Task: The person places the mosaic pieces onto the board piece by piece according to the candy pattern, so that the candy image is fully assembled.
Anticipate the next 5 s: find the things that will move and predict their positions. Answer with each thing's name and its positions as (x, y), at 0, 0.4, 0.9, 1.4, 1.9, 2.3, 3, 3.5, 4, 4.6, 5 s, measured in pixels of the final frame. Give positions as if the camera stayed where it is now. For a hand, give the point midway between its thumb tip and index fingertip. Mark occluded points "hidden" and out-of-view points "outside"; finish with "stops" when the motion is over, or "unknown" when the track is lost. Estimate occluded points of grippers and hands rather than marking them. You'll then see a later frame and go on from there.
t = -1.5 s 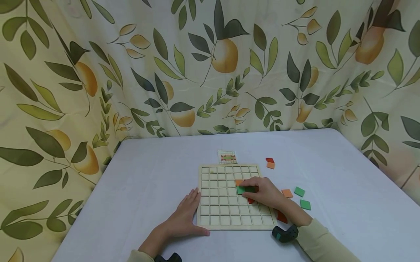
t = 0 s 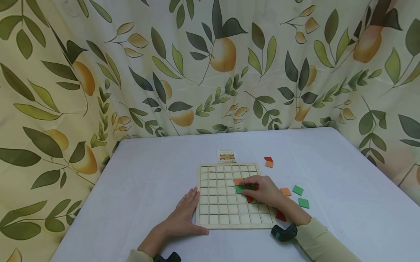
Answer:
orange square tile: (285, 191) (285, 191) (285, 191) (285, 191) (285, 191) (286, 191) (286, 192) (285, 190) (273, 190) (259, 193) (252, 194)
right hand: (247, 187) (256, 189) (273, 190) (282, 189) (289, 188) (292, 191) (291, 192) (291, 190) (280, 189) (265, 192) (258, 195)

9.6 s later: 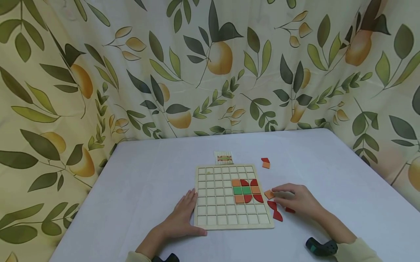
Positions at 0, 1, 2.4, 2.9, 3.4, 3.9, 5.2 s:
orange square tile: hidden (283, 201) (281, 198) (277, 194) (263, 190) (249, 185) (230, 182)
right hand: (279, 194) (286, 200) (286, 198) (283, 193) (269, 189) (254, 185) (236, 180)

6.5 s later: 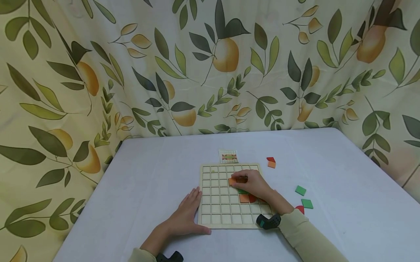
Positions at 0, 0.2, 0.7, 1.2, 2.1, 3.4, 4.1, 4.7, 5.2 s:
right hand: (238, 181) (238, 181) (238, 181) (238, 181) (249, 182) (296, 185) (305, 187) stops

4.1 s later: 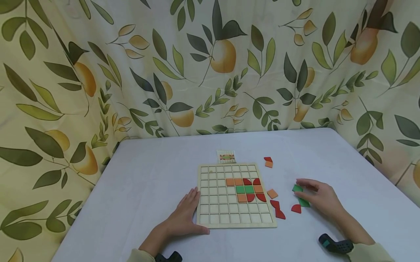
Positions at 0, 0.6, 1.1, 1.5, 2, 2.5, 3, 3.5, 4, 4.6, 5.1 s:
green square tile: (298, 188) (298, 188) (297, 188) (290, 187) (276, 184) (261, 184) (245, 184) (234, 182) (230, 186) (231, 188) (231, 189)
right hand: (302, 185) (303, 187) (303, 187) (296, 185) (283, 183) (268, 184) (251, 182) (240, 181) (236, 185) (237, 187) (237, 188)

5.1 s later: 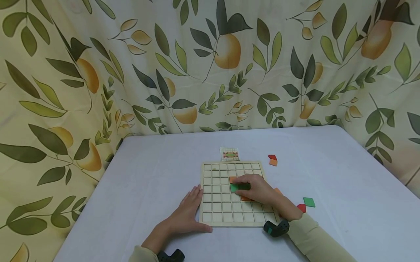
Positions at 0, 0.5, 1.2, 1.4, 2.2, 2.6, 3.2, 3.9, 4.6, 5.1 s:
orange square tile: (278, 191) (278, 191) (278, 191) (278, 191) (278, 191) (278, 191) (276, 192) (277, 192) (262, 188) (250, 191)
right hand: (240, 187) (241, 188) (245, 185) (252, 187) (275, 189) (279, 190) (282, 192) (283, 191) (270, 187) (256, 190)

